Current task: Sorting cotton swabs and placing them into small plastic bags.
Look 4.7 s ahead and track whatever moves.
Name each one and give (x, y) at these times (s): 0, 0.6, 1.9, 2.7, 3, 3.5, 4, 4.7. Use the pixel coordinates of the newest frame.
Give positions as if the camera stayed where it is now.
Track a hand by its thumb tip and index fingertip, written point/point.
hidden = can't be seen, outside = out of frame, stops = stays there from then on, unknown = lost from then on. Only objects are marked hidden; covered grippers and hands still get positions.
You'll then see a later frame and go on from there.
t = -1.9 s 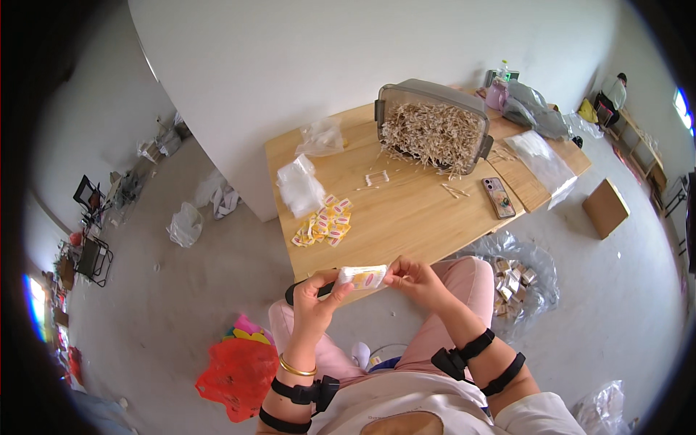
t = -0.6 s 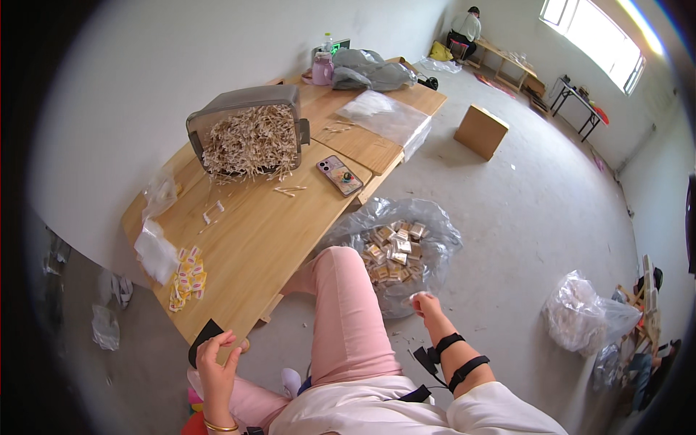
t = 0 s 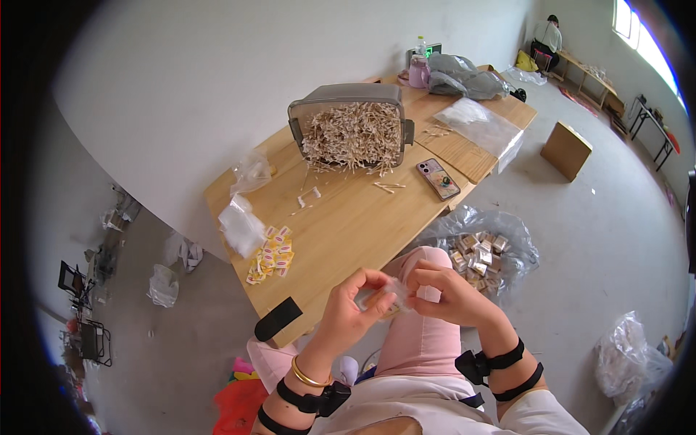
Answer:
filled small bag of cotton swabs: (396, 294) (386, 304) hidden hidden hidden hidden hidden hidden
small clear plastic bag: hidden hidden hidden (252, 242) (253, 241) (252, 242) (270, 266) (269, 320)
left hand: (393, 296)/(390, 285) (373, 306)/(369, 305) (301, 317)/(302, 313) (241, 253)/(234, 262) (245, 252)/(242, 258) (244, 251)/(241, 259) (251, 278)/(250, 272) (276, 329)/(276, 330)
right hand: (409, 304)/(413, 297) (403, 300)/(407, 295) (438, 254)/(436, 253) (348, 260)/(352, 258) (348, 261)/(353, 259) (348, 260)/(352, 259) (305, 268)/(304, 275) (280, 319)/(280, 318)

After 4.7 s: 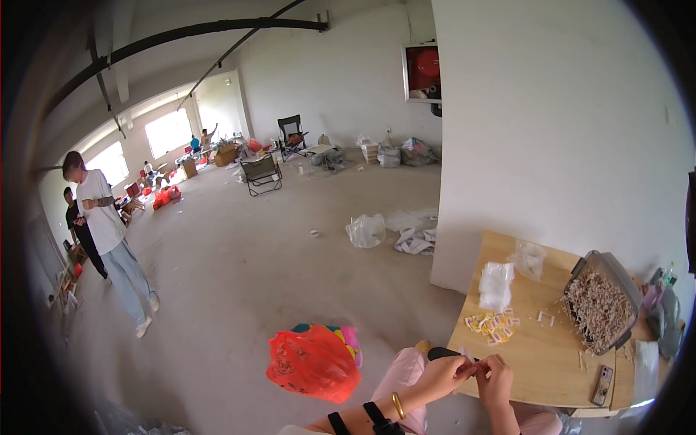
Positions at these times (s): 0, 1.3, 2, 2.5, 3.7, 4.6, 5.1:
small clear plastic bag: (470, 360) hidden hidden hidden hidden (491, 361) (466, 374)
left hand: (474, 370)/(468, 370) (352, 365)/(356, 362) (410, 357)/(414, 350) (427, 350)/(431, 343) (482, 382)/(481, 375) (469, 375)/(462, 379) (456, 391)/(444, 390)
right hand: (478, 367)/(480, 367) outside (580, 412)/(584, 413) (592, 427)/(594, 430) (487, 375)/(495, 373) (472, 386)/(480, 387) (478, 384)/(483, 385)

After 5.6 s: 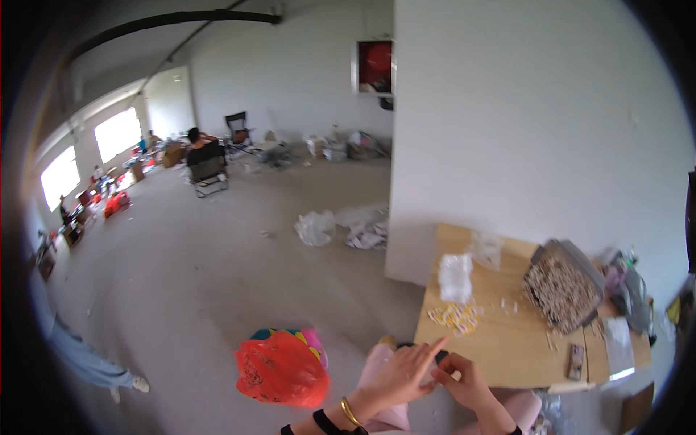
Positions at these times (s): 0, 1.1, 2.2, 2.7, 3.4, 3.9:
small clear plastic bag: (432, 371) (389, 348) (408, 349) stops
left hand: (434, 387)/(444, 340) (385, 361)/(391, 340) (422, 370)/(424, 341) (425, 397)/(425, 368) (425, 399)/(420, 371) (460, 375)/(460, 371)
right hand: (433, 374)/(439, 374) (449, 392)/(451, 393) (458, 402)/(461, 401) (461, 404)/(462, 404) (485, 377)/(486, 378) (499, 321)/(501, 318)

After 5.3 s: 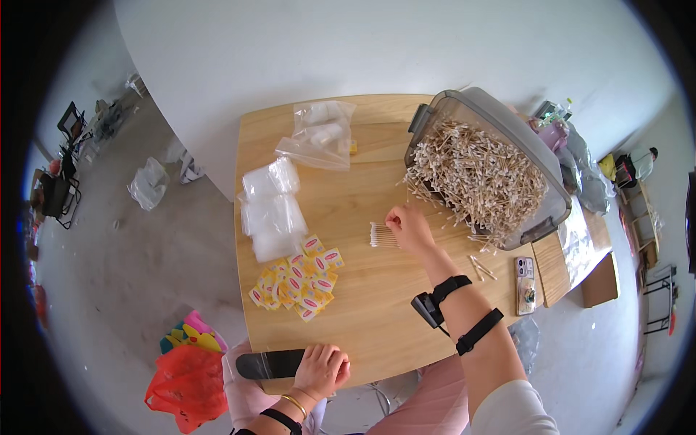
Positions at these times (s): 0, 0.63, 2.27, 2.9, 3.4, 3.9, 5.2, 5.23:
small row of cotton swabs: (384, 234) (374, 287) (367, 326) (370, 325) hidden hidden (320, 341) (320, 341)
left hand: (345, 364)/(343, 361) (347, 360)/(343, 357) (378, 342)/(350, 303) (376, 337)/(357, 302) (302, 287)/(290, 266) (295, 288)/(286, 266) (316, 357)/(308, 340) (316, 358)/(307, 339)
right hand: (388, 224)/(388, 224) (381, 274)/(381, 273) (361, 340)/(381, 306) (361, 339)/(380, 303) unknown

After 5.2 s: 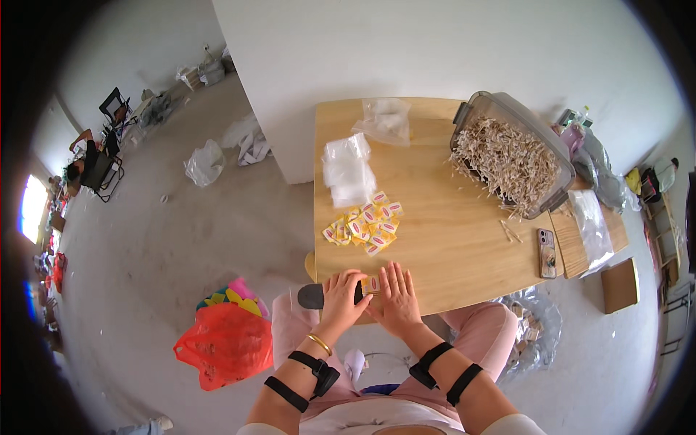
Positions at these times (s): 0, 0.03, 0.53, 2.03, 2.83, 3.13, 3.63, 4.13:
small row of cotton swabs: (374, 284) (374, 283) (374, 285) (331, 296) (321, 298) (305, 297) (316, 297) (316, 297)
yellow and pink paper label: (372, 284) (372, 283) (372, 284) (325, 295) (316, 296) stops
left hand: (369, 297)/(366, 278) (369, 298)/(365, 278) (362, 292)/(344, 267) (309, 294)/(291, 286) (308, 294)/(300, 289) (347, 297)/(333, 273) (401, 314)/(399, 286) (402, 315)/(400, 288)
right hand: (365, 308)/(383, 269) (366, 308)/(384, 268) (366, 307)/(382, 269) (331, 314)/(348, 274) (327, 312)/(343, 275) (434, 253)/(448, 235) (442, 186)/(457, 168) (457, 178)/(455, 170)

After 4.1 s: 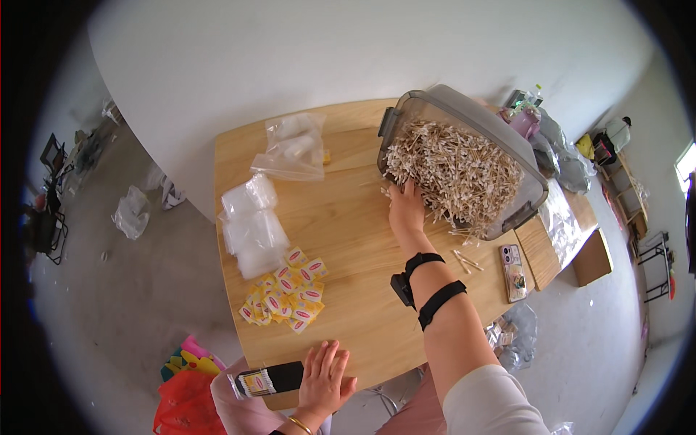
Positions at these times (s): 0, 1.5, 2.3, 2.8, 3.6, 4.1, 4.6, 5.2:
handful of cotton swabs: (403, 187) (369, 315) (381, 324) (373, 326) (380, 320) (380, 320) (374, 322) (382, 321)
few loose cotton swabs: (467, 262) (467, 262) (467, 262) (467, 262) (467, 262) (459, 257) (381, 315) hidden
left hand: (356, 379)/(346, 352) (370, 346)/(361, 292) (378, 340)/(372, 310) (376, 340)/(358, 307) (376, 341)/(360, 305) (378, 341)/(360, 304) (376, 342)/(359, 306) (382, 339)/(375, 299)
right hand: (396, 199)/(393, 190) (377, 335)/(371, 299) (376, 262)/(386, 257) (351, 273)/(354, 270) (398, 262)/(398, 262) (458, 262)/(466, 255) (389, 301)/(385, 296) (400, 316)/(393, 309)

